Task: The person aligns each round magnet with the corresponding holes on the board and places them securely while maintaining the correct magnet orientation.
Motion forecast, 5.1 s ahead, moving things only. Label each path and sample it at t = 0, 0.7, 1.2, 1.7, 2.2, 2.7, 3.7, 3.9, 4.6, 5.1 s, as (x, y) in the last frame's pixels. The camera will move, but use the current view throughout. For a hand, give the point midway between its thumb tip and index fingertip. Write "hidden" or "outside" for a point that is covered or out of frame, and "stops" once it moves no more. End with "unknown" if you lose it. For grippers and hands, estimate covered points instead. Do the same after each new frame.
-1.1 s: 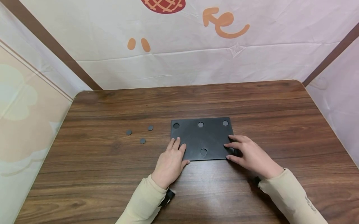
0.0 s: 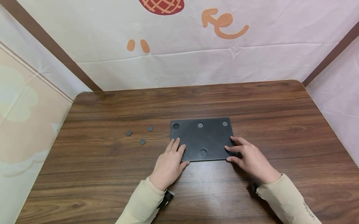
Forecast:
left hand: (180, 154) (177, 153) (167, 145) (159, 140) (153, 136) (149, 132) (147, 130) (148, 127) (146, 128) (154, 125)

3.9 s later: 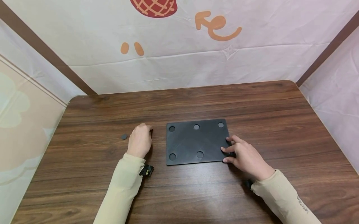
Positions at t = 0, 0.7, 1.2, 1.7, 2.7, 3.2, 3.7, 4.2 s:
left hand: (143, 130) (142, 131) (150, 128) (157, 128) (165, 127) stops

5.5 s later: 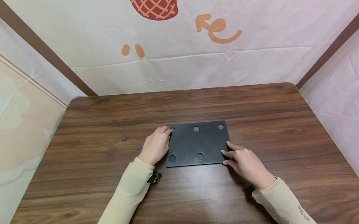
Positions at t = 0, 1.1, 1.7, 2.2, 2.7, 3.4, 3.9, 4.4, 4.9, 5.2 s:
small round gray magnet: (138, 147) hidden hidden hidden (138, 146) (139, 146) (140, 146) (142, 146) (148, 146) (153, 148)
left hand: (164, 134) (145, 141) (137, 144) (134, 146) (132, 147) (133, 146) (133, 146) (135, 147) (142, 148) (147, 150)

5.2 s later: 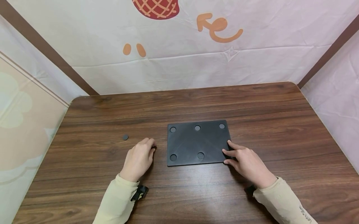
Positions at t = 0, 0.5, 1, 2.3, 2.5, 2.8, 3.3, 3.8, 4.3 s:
small round gray magnet: (154, 147) (159, 149) (165, 151) (174, 155) stops
left hand: (147, 149) (151, 150) (158, 151) (166, 157) (167, 157) (167, 157) (167, 158) (165, 160) (165, 160)

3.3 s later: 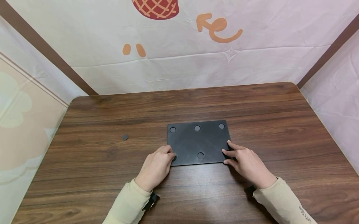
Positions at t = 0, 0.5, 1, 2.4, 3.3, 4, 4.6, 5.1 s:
left hand: (167, 158) (165, 161) (165, 161) (153, 146) (142, 142) (133, 140) (127, 138) (121, 137)

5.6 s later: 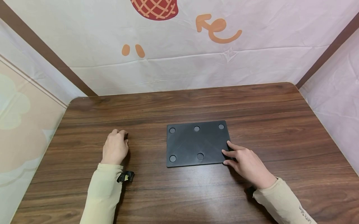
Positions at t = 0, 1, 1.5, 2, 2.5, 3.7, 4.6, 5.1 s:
left hand: (119, 136) (115, 138) (118, 137) (131, 139) (139, 141) (156, 146) (171, 149) (177, 153)

